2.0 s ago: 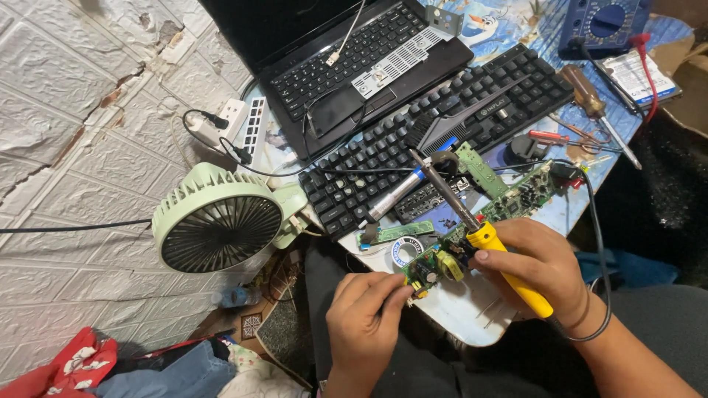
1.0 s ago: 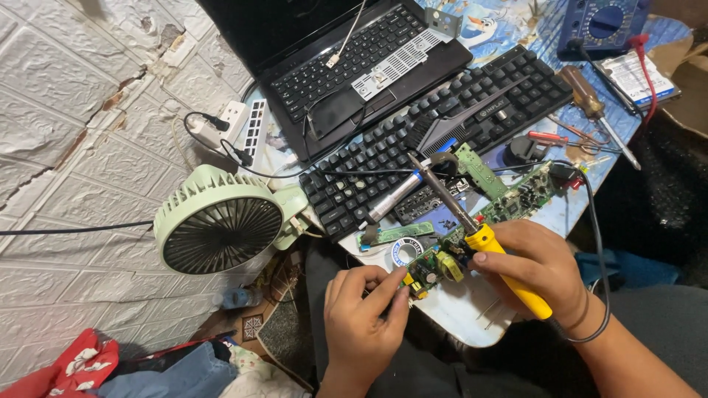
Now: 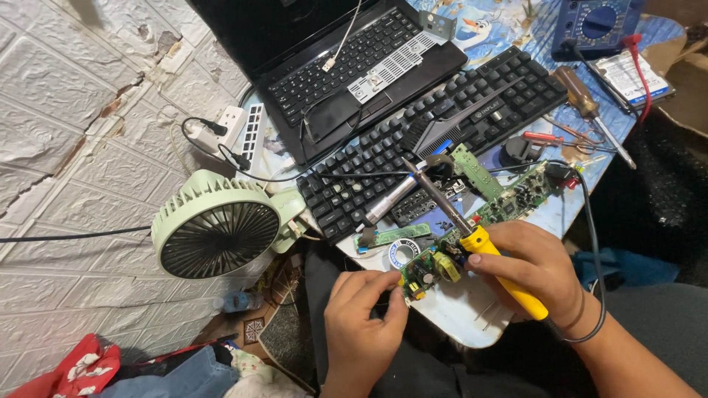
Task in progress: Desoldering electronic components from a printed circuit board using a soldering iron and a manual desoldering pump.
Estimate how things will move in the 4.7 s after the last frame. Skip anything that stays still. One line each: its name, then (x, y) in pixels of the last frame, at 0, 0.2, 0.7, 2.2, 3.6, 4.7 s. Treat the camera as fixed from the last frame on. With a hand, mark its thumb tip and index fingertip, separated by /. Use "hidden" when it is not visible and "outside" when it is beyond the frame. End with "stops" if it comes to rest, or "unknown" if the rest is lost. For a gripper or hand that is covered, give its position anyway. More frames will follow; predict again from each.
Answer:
small yellow box capacitor: (400, 282) (402, 280) (404, 278) (394, 280) (400, 299) (405, 292)
left hand: (396, 286)/(399, 277) (399, 286)/(402, 275) (402, 286)/(402, 273) (390, 289)/(389, 276) (398, 303)/(398, 280) (406, 298)/(403, 286)

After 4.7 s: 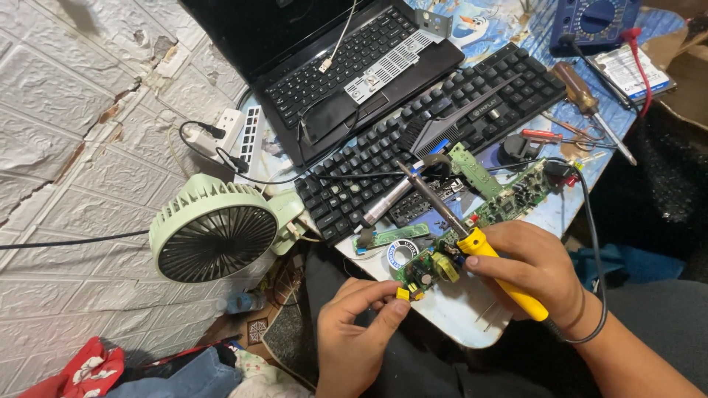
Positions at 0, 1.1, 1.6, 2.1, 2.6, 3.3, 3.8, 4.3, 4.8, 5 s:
small yellow box capacitor: (403, 294) (402, 281) (403, 282) (405, 281) (405, 281) (403, 279) (403, 279) (387, 274) stops
left hand: (405, 300)/(401, 287) (396, 290)/(397, 272) (403, 288)/(399, 277) (404, 287)/(400, 278) (401, 286)/(404, 279) (404, 285)/(400, 279) (404, 285)/(399, 279) (385, 283)/(385, 272) (404, 297)/(392, 276) (401, 296)/(398, 277)

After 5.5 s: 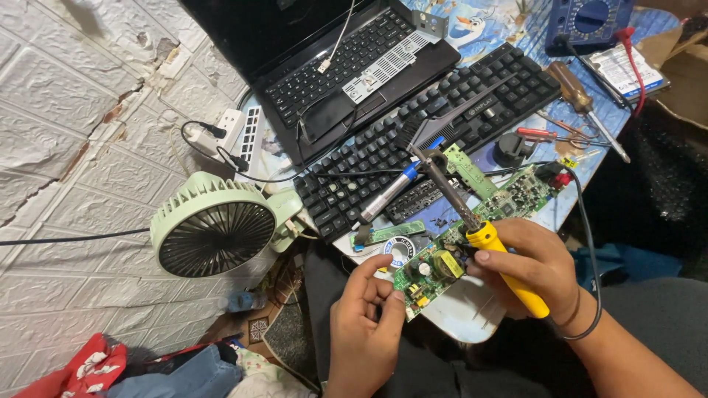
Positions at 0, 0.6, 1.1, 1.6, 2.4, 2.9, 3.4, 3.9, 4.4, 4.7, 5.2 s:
yellow-handled soldering iron: (482, 235) (487, 226) (475, 227) (476, 228) (474, 228) (473, 225) (480, 221) (560, 209) (596, 281) (567, 288) (544, 293)
left hand: (399, 290)/(393, 260) (404, 293)/(400, 254) (409, 296)/(390, 262) (415, 299)/(424, 291) (415, 288)/(414, 300) (415, 289)/(415, 297) (411, 284)/(416, 295) (408, 301)/(404, 268) (414, 305)/(403, 278) (416, 301)/(401, 277) (416, 299)/(406, 273)
right hand: (473, 266)/(479, 253) (474, 262)/(484, 242) (464, 259)/(472, 243) (464, 260)/(471, 243) (464, 260)/(469, 241) (462, 257)/(467, 240) (467, 261)/(476, 238) (582, 272)/(571, 230) (642, 302)/(616, 277) (608, 297)/(581, 281) (580, 302)/(557, 291)

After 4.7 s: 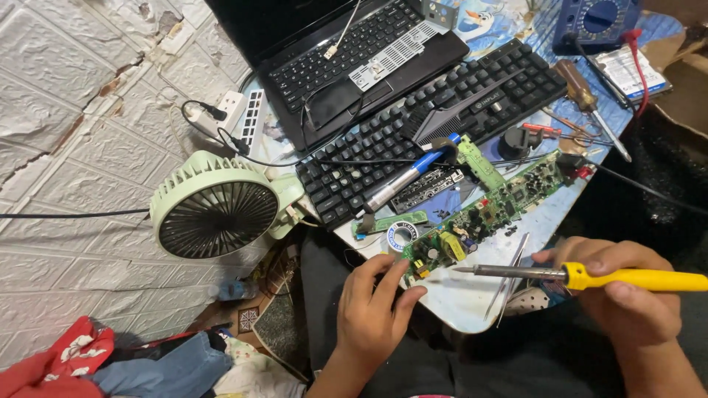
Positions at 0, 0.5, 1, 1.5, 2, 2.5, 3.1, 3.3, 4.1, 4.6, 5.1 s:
yellow-handled soldering iron: (573, 276) (550, 281) (544, 277) (541, 274) (540, 274) (548, 271) (546, 265) (550, 262) (556, 248) (522, 237) (477, 232)
long green circuit board: (488, 216) (485, 214) (485, 212) (484, 212) (484, 211) (487, 212) (492, 213) (494, 213) (496, 216) (496, 215) (503, 213)
left hand: (420, 288)/(405, 264) (421, 286)/(411, 260) (418, 282)/(415, 275) (419, 282)/(414, 275) (419, 282)/(414, 275) (421, 284)/(416, 276) (426, 282)/(416, 279) (426, 281)/(417, 276) (423, 278)/(436, 274) stops
right hand: (613, 285)/(588, 270) (586, 290)/(563, 279) (579, 286)/(558, 272) (576, 287)/(555, 270) (575, 285)/(553, 268) (590, 281)/(565, 264) (582, 277)/(563, 263) (587, 276)/(568, 259) (589, 266)/(572, 244) (537, 278)/(526, 256) (482, 272)/(476, 260)

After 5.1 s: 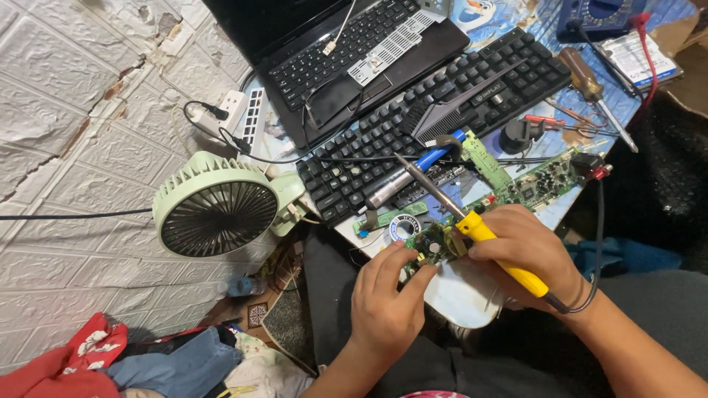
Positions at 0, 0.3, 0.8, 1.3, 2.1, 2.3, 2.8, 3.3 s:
left hand: (416, 273)/(433, 268) (419, 274)/(433, 271) (421, 276)/(434, 273) (428, 278)/(429, 269) (420, 273)/(422, 244) (425, 272)/(421, 253) (423, 267)/(426, 260) (422, 271)/(429, 267)

